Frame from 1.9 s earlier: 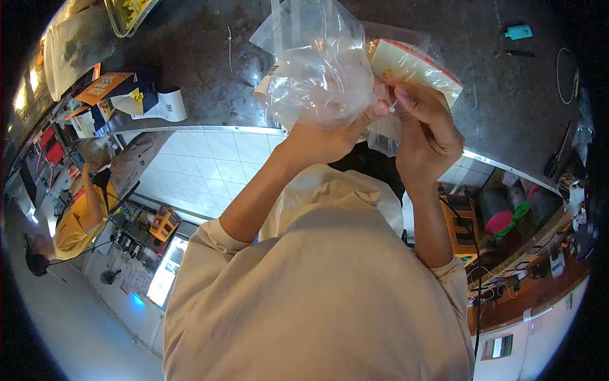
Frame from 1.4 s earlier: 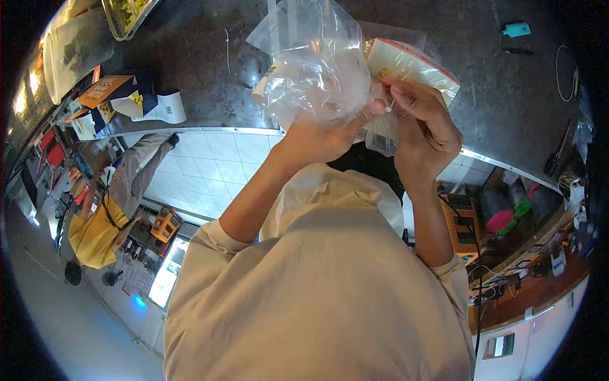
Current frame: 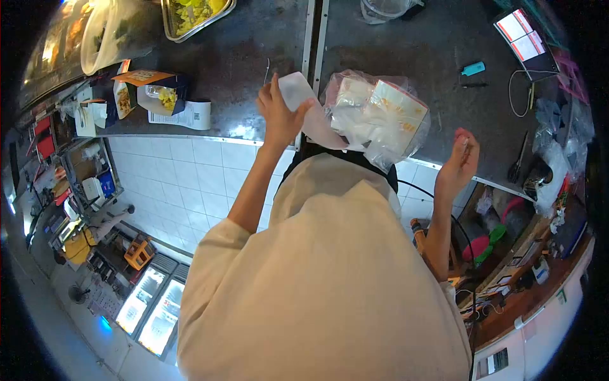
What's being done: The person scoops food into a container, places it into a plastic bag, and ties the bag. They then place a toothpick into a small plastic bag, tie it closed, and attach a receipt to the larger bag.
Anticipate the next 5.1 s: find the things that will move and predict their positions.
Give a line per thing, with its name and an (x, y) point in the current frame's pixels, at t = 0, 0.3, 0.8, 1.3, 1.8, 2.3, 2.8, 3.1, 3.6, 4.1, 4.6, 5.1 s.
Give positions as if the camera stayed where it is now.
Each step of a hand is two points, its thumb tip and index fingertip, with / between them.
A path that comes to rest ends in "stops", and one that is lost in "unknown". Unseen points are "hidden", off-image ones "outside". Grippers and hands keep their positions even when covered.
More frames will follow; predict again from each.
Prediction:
large clear plastic bag with food boxes: (377, 114) (377, 114) (377, 114) (377, 114) (413, 121) (409, 123) (409, 124) (408, 122) (401, 124) (395, 125) (394, 126) (399, 123)
long white printed receipt: (309, 110) (313, 115) (309, 147) (375, 91) (394, 111) (388, 113) (387, 114) (385, 114) (387, 96) (365, 90) (365, 88) (371, 87)
left hand: (310, 106)/(282, 78) (311, 141)/(303, 112) (293, 147)/(286, 137) (367, 84)/(355, 73) (401, 92)/(402, 68) (404, 83)/(403, 72) (410, 94)/(408, 74) (406, 93)/(404, 74) (406, 90)/(410, 75) (398, 87)/(394, 75) (397, 85)/(396, 72) (406, 88)/(401, 75)
right hand: (463, 139)/(461, 131) (445, 161)/(444, 154) (337, 170)/(342, 149) (371, 99)/(380, 91) (439, 3)/(431, 6) (417, 2)/(412, 9) (408, 20)/(412, 26) (429, 4)/(424, 8) (521, 126)/(518, 126) (542, 192)/(536, 189) (536, 207)/(536, 207) (535, 211)/(531, 206)

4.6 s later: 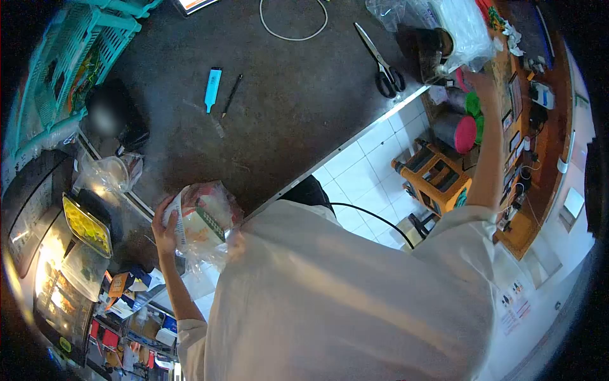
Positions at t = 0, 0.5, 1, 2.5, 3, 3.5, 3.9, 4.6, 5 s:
large clear plastic bag with food boxes: (209, 221) (206, 220) (203, 225) (189, 241) (192, 231) (155, 236) (155, 235) (163, 227) (166, 225)
long white printed receipt: (176, 219) (176, 218) (180, 216) (190, 261) (189, 258) (189, 258) (136, 197) (187, 204) (184, 196)
left hand: (174, 212)/(170, 198) (176, 212)/(172, 199) (177, 215)/(171, 201) (191, 257)/(199, 250) (178, 229)/(176, 219) (153, 259)/(152, 254) (193, 266)/(179, 265) (189, 240)/(192, 239) (189, 238)/(189, 237)
right hand: (461, 75)/(463, 74) (460, 86)/(451, 85) (438, 92)/(439, 90) (251, 225)/(253, 215) (259, 223)/(261, 213) (84, 195)/(87, 177) (151, 166)/(158, 144) (164, 230)/(163, 221) (101, 159)/(108, 149)

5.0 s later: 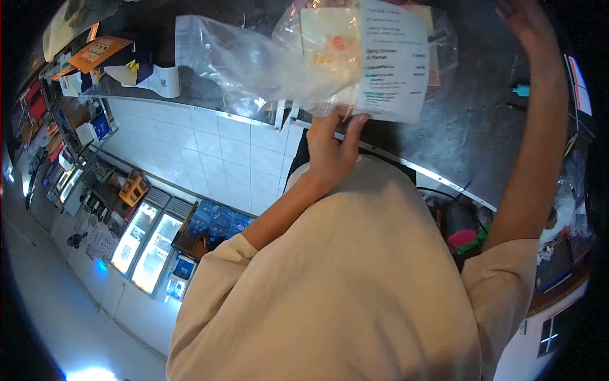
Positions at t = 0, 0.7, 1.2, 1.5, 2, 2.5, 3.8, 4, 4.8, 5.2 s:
large clear plastic bag with food boxes: (338, 55) (344, 53) (339, 56) (339, 57) (341, 66) (345, 57) (346, 41) stops
long white printed receipt: (392, 63) (401, 63) (394, 63) (390, 62) (388, 74) (365, 74) (390, 89) stops
small clear plastic bag with cup: outside outside outside outside outside outside (539, 124) (528, 225) (513, 258) (512, 229)
left hand: (358, 115)/(355, 113) (361, 117)/(358, 111) (355, 116)/(357, 109) (352, 114)/(352, 108) (347, 123)/(350, 114) (345, 122)/(336, 117) (558, 120)/(562, 97) (547, 216)/(566, 203) (523, 269)/(520, 263) (523, 250)/(521, 242)

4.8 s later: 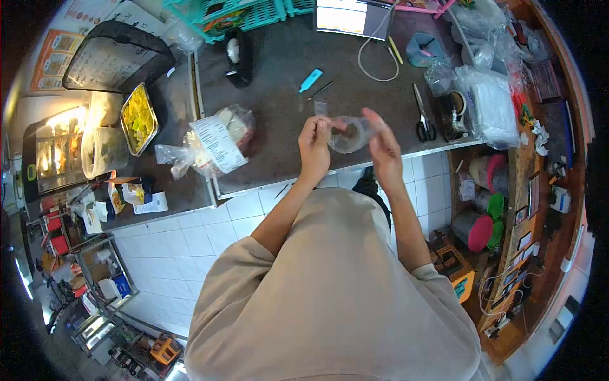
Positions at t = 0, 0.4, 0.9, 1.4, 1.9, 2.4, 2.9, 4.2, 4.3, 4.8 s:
small clear plastic bag with cup: (347, 134) (379, 138) (383, 140) (387, 142) (392, 141) (390, 142) (388, 137) stops
left hand: (325, 121)/(332, 124) (383, 127)/(382, 129) (388, 130)/(381, 127) (393, 132)/(386, 121) (394, 133)/(386, 125) (399, 127)/(398, 125) (393, 124)/(390, 131) (391, 131)/(384, 127) (386, 131)/(381, 130) (392, 124)/(390, 119)
right hand: (372, 136)/(368, 119) (381, 123)/(376, 115) (385, 126)/(381, 123) (393, 118)/(386, 125) (402, 130)/(405, 129) (409, 136)/(413, 133) (407, 131)/(410, 130) (403, 119)/(403, 120) stops

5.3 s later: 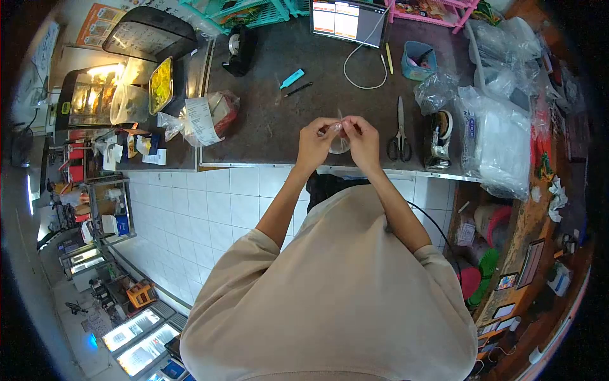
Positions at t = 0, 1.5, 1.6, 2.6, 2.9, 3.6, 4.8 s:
left hand: (337, 127)/(338, 124) (332, 125)/(334, 120) (332, 125)/(333, 122) (330, 129)/(332, 124) (333, 127)/(332, 113) (336, 117)/(335, 112) (343, 120)/(340, 124)

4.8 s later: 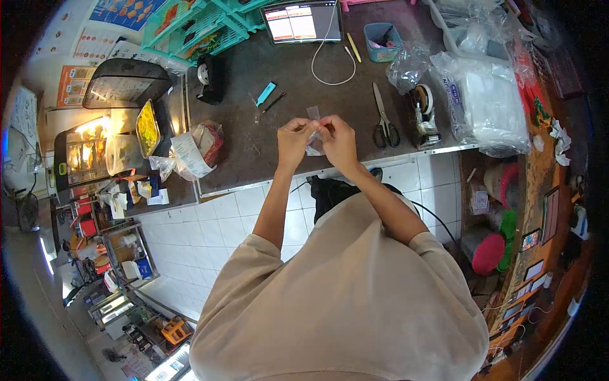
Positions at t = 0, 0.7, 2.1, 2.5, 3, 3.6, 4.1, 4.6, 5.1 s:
right hand: (320, 126)/(322, 123) (321, 131)/(321, 127) (311, 138)/(315, 126) (315, 139)/(317, 133) (315, 134)/(317, 127) (313, 138)/(315, 132) (321, 131)/(322, 125) (323, 124)/(322, 120) (320, 128)/(318, 126)

